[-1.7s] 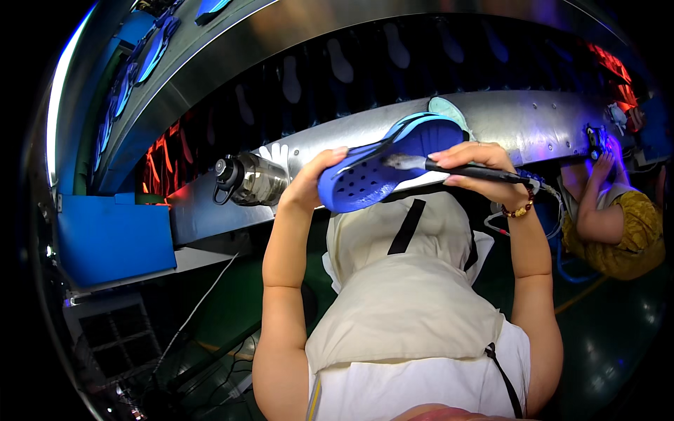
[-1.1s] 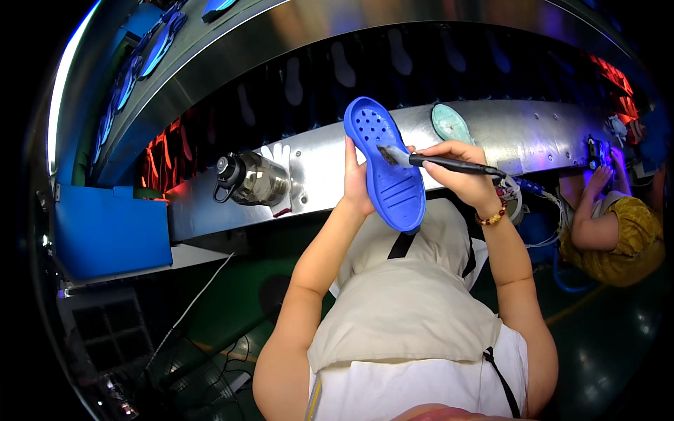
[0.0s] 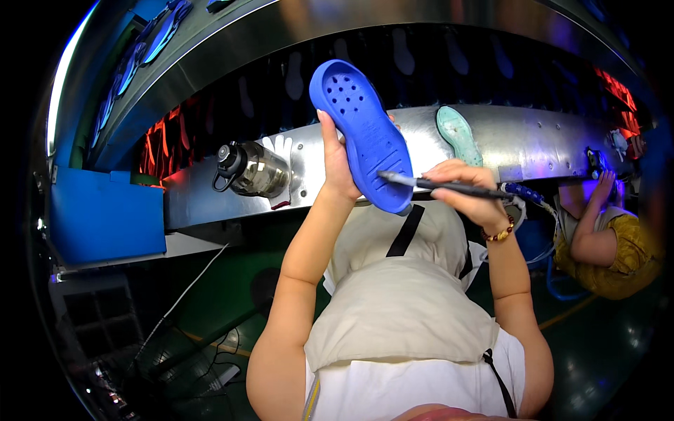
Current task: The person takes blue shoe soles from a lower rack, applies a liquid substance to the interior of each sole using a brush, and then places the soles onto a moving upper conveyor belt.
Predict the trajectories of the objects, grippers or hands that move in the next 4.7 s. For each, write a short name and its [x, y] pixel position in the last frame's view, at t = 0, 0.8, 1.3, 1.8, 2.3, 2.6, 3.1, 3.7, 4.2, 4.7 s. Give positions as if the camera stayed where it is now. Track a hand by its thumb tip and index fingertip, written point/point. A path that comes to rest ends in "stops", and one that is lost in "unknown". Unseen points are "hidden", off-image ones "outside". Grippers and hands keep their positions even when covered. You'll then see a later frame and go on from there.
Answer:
blue shoe sole: [364, 137] [386, 109] [392, 102] [430, 161] [422, 177] [412, 170] [412, 140] [407, 143] outside outside
black-handled glue brush: [444, 186] [436, 186] [442, 187] [461, 212] [465, 202] [470, 183] [446, 162] [451, 140] [474, 166] [474, 165]
left hand: [312, 115]/[378, 107] [345, 119]/[389, 104] [354, 110]/[393, 101] [401, 141]/[422, 150] [405, 157]/[414, 166] [392, 151]/[404, 157] [379, 134]/[408, 136] [381, 135]/[405, 137] outside outside
right hand: [436, 199]/[430, 183] [429, 193]/[423, 178] [434, 196]/[430, 185] [451, 228]/[441, 219] [464, 211]/[451, 206] [467, 196]/[457, 186] [437, 156]/[433, 153] [442, 133]/[442, 128] [486, 159]/[476, 160] [484, 158]/[475, 158]

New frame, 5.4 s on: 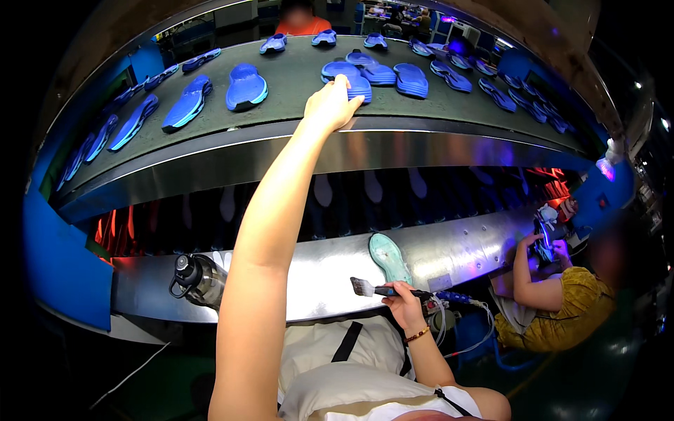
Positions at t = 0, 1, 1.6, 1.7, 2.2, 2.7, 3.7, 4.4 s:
blue shoe sole: [348, 81] [321, 272] [350, 292] [349, 289] [345, 290] [343, 287] [319, 259] [368, 253]
black-handled glue brush: [391, 292] [422, 268] [377, 260] [367, 265] [391, 278] [381, 299] [400, 309] [393, 309]
left hand: [363, 101]/[343, 86] [303, 269]/[338, 258] [316, 271]/[359, 271] [318, 270]/[353, 265] [307, 266]/[359, 269] [294, 263]/[346, 259] [268, 245]/[329, 232] [334, 266]/[358, 260]
right hand: [398, 284]/[388, 285] [421, 270]/[420, 259] [369, 260]/[365, 255] [356, 267]/[354, 258] [382, 281]/[377, 271] [371, 305]/[364, 295] [392, 319]/[385, 310] [390, 320]/[379, 310]

